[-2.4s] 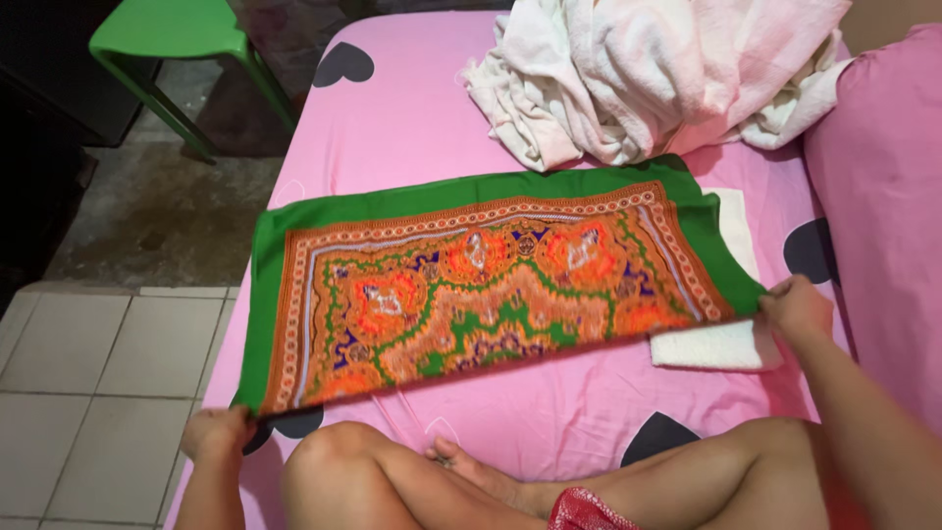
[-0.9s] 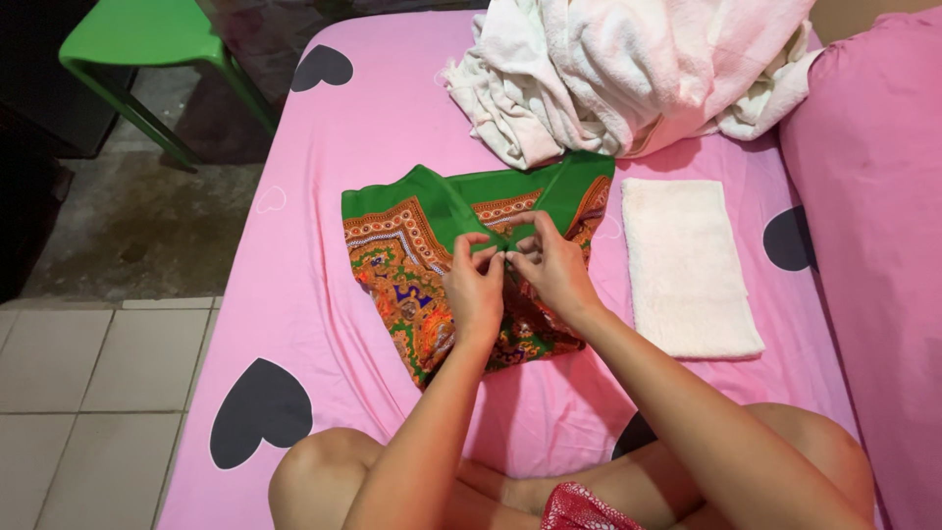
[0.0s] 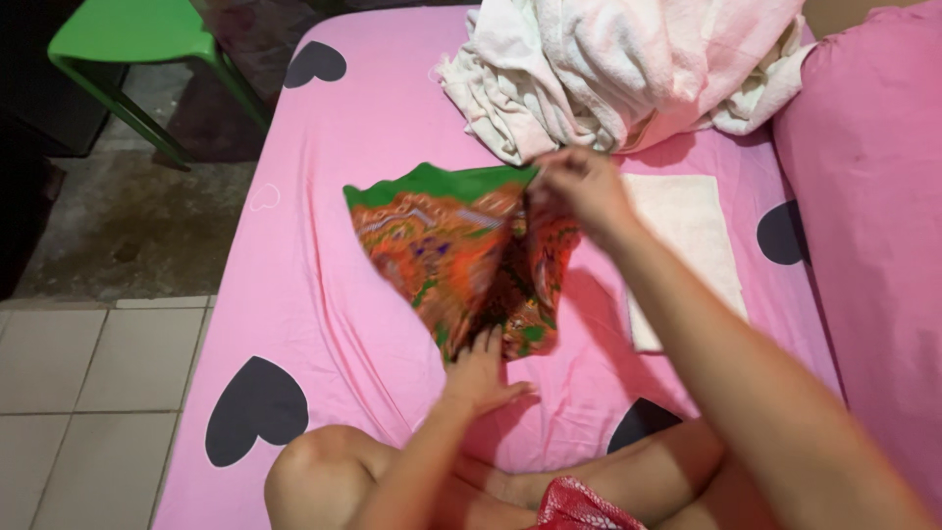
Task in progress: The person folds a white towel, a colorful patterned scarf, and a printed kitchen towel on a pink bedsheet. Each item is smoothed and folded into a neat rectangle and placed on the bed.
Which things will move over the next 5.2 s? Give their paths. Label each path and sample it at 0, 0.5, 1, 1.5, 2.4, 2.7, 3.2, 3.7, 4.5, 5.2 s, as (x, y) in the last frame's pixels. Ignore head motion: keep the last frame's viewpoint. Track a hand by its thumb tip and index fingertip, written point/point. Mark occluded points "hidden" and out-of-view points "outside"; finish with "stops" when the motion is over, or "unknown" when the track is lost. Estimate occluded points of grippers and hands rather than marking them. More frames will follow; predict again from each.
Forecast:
green and orange patterned scarf: (464, 253) (518, 186) (460, 210) (486, 214) (489, 286) (489, 287) (479, 266) (483, 279) (487, 275) (493, 272)
left hand: (532, 390)/(493, 322) (328, 186)/(327, 175) (296, 112)/(297, 114) (326, 104)/(312, 82) (372, 204)/(371, 202) (374, 195)/(372, 196) (480, 229)/(481, 200) (462, 261)/(447, 225) (474, 360)/(473, 309) (405, 365)/(418, 330)
right hand: (551, 175)/(544, 167) (755, 54)/(761, 46) (653, 56)/(649, 50) (713, 39)/(711, 41) (598, 168)/(597, 166) (582, 178)/(582, 176) (483, 228)/(485, 189) (479, 238)/(484, 202) (519, 317)/(514, 279) (605, 339)/(562, 306)

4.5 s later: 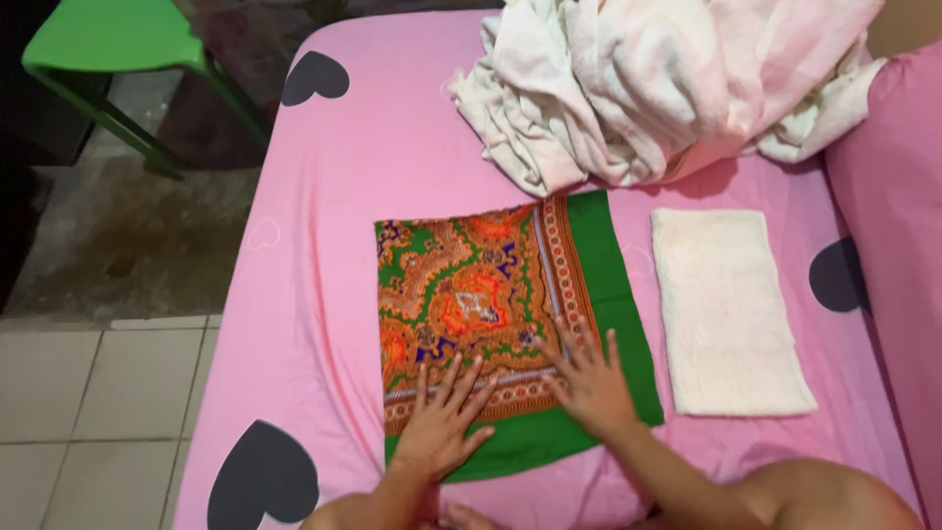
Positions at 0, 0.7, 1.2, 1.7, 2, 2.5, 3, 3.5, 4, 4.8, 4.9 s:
green and orange patterned scarf: (508, 336) (512, 326) (523, 352) (516, 321) (509, 317) (507, 324) (504, 321) (503, 322) (515, 313) (525, 325) (536, 324)
left hand: (496, 435)/(494, 379) (417, 430)/(430, 390) (384, 463)/(405, 461) (386, 303)/(385, 307) (391, 300)/(363, 297) (501, 321)/(495, 280) (416, 307)/(389, 277) (404, 327)/(380, 296) (398, 356)/(358, 341) (426, 266)/(392, 228) (466, 259)/(432, 216)
right hand: (543, 380)/(538, 339) (638, 402)/(590, 366) (695, 430)/(642, 421) (612, 252)/(616, 259) (605, 246)/(625, 234) (493, 334)/(487, 294) (536, 285)/(536, 246) (539, 299)/(535, 261) (403, 411)/(408, 338) (471, 380)/(471, 368) (506, 368)/(500, 358)

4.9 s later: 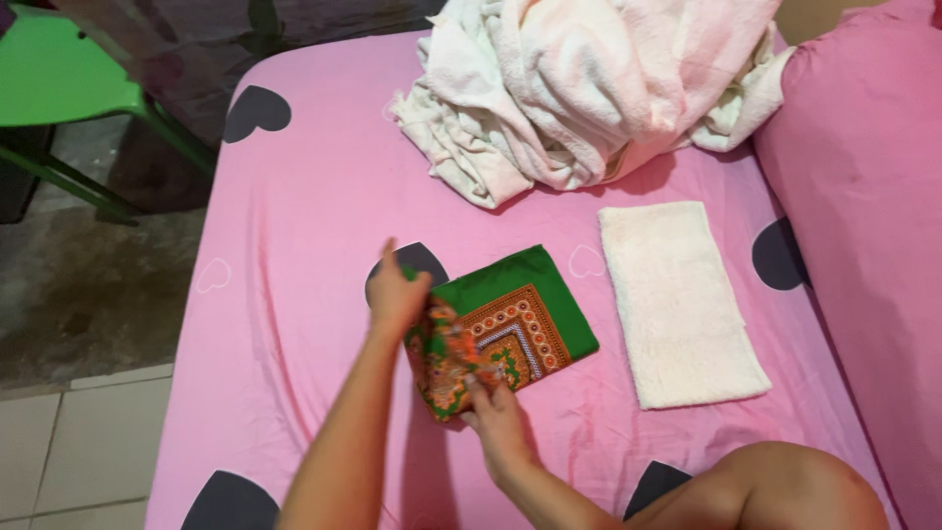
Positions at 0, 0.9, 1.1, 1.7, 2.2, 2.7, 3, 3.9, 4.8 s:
green and orange patterned scarf: (497, 331) (489, 317) (487, 317) (486, 322) (491, 323) (460, 396) (481, 409) (487, 380) (489, 342)
left hand: (423, 274)/(386, 235) (474, 353)/(467, 309) (467, 339)/(467, 302) (467, 389)/(447, 342) (417, 312)/(382, 289) (374, 440)/(355, 377) (405, 374)/(415, 399) (460, 360)/(438, 346) (483, 352)/(464, 312)
right hand: (470, 378)/(465, 369) (430, 358)/(446, 306) (456, 350)/(467, 302) (474, 360)/(473, 310) (429, 427)/(432, 365) (479, 489)/(443, 452) (538, 397)/(508, 375) (515, 394)/(544, 354) (497, 350)/(492, 312)

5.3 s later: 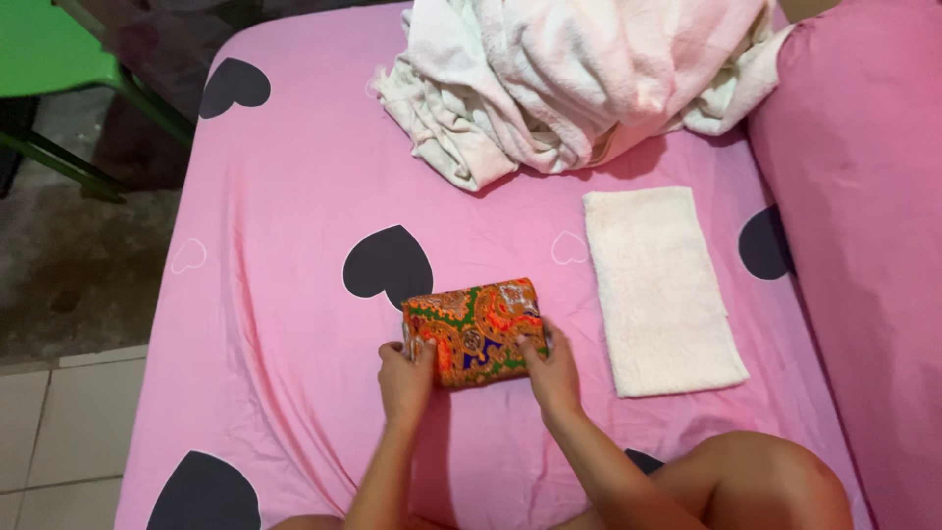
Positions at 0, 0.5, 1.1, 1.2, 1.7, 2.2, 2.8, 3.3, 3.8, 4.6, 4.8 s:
green and orange patterned scarf: (474, 333) (662, 302) (696, 347) (708, 348) (707, 331) stops
vegetable-print kitchen towel: (442, 130) (442, 130) (442, 130) (442, 130) (442, 130) (442, 130) (458, 129) (424, 277) (472, 311) (439, 388) (436, 389)
left hand: (427, 343)/(396, 346) (609, 324)/(578, 301) (617, 366)/(577, 325) (593, 360)/(560, 315) (528, 364)/(515, 308) (514, 338)/(515, 310) (519, 339)/(516, 311) (568, 389)/(520, 323) (422, 352)/(413, 347) (357, 390)/(351, 367) (358, 395)/(352, 372)
right hand: (520, 332)/(543, 312) (720, 322)/(722, 297) (689, 351)/(701, 297) (671, 372)/(661, 316) (616, 228)/(622, 189) (578, 112)/(604, 27) (493, 189)/(493, 159) (486, 259)/(468, 248) (525, 376)/(534, 313) (485, 351)/(468, 338) (430, 415)/(384, 380)

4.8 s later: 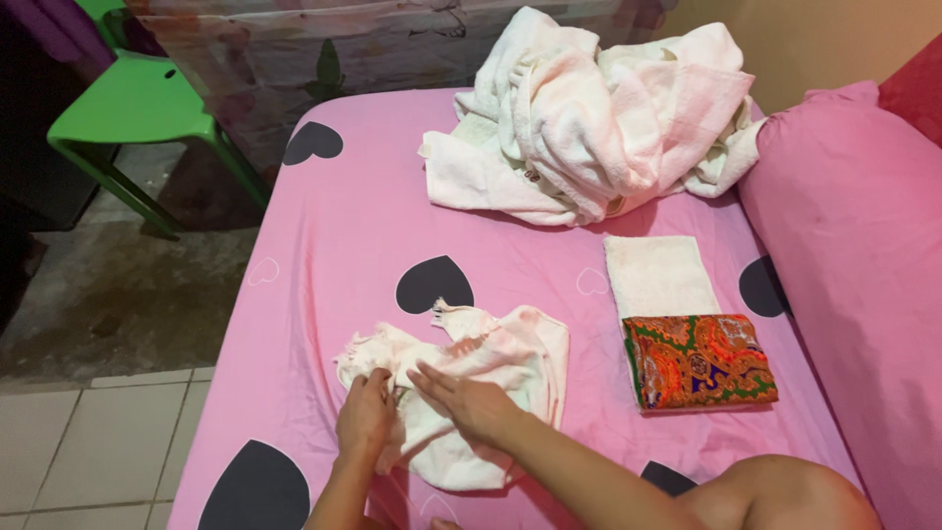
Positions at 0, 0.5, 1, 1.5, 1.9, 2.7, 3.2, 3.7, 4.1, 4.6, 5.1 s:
vegetable-print kitchen towel: (459, 397) (450, 390) (457, 381) (459, 381) (459, 314) (461, 312) (473, 368) (469, 361) (462, 340) (452, 345) (454, 341)
left hand: (392, 394)/(387, 375) (363, 372)/(347, 354) (332, 364)/(331, 354) (386, 364)/(364, 321) (342, 295)/(317, 280) (346, 371)/(351, 362) (338, 356)/(333, 358) (351, 284)/(331, 279) (318, 229)/(309, 230) (342, 324)/(325, 295) (324, 459)/(341, 426)
right hand: (458, 408)/(420, 375) (488, 351)/(473, 343) (496, 377)/(495, 350) (532, 344)/(540, 296) (560, 268)/(575, 248) (623, 354)/(619, 347) (596, 340)/(596, 323) (569, 280)/(585, 262) (592, 231)/(590, 243) (582, 275)/(601, 241) (580, 464)/(561, 402)

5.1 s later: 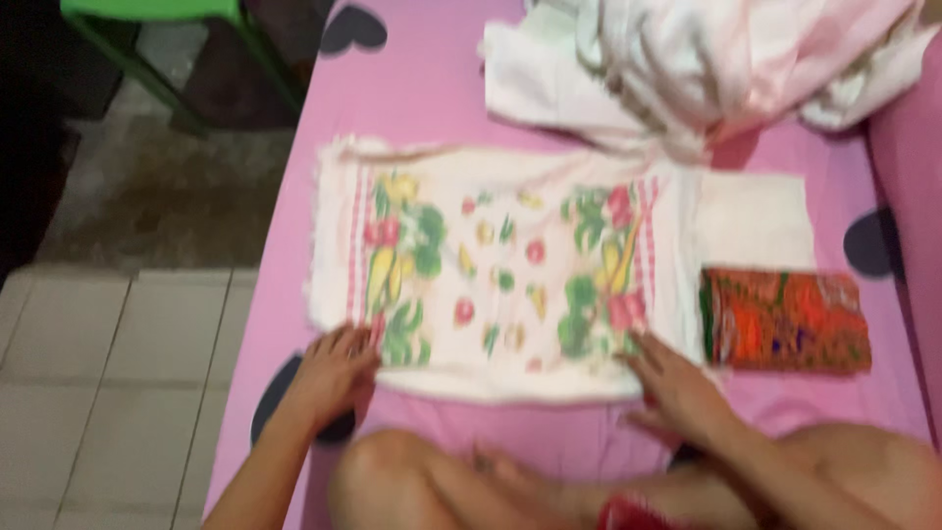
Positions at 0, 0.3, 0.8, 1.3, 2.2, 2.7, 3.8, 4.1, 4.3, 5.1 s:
vegetable-print kitchen towel: (497, 272) (493, 269) (489, 273) (490, 281) (487, 287) (491, 273) (483, 272) (482, 272) (479, 278) (475, 275)
left hand: (360, 385)/(377, 354) (325, 364)/(324, 352) (272, 385)/(285, 382) (256, 397)/(256, 389) (298, 344)/(312, 335) (321, 326)/(306, 308) (376, 240)/(328, 188) (336, 349)/(294, 331) (310, 364)/(279, 380) (235, 367)/(233, 375)
right hand: (628, 415)/(615, 350) (676, 377)/(660, 361) (713, 386)/(689, 378) (717, 380)/(712, 366) (679, 349)/(673, 335) (654, 348)/(646, 325) (640, 197)/(675, 145) (647, 366)/(665, 356) (641, 422)/(673, 400) (680, 364)/(680, 347)

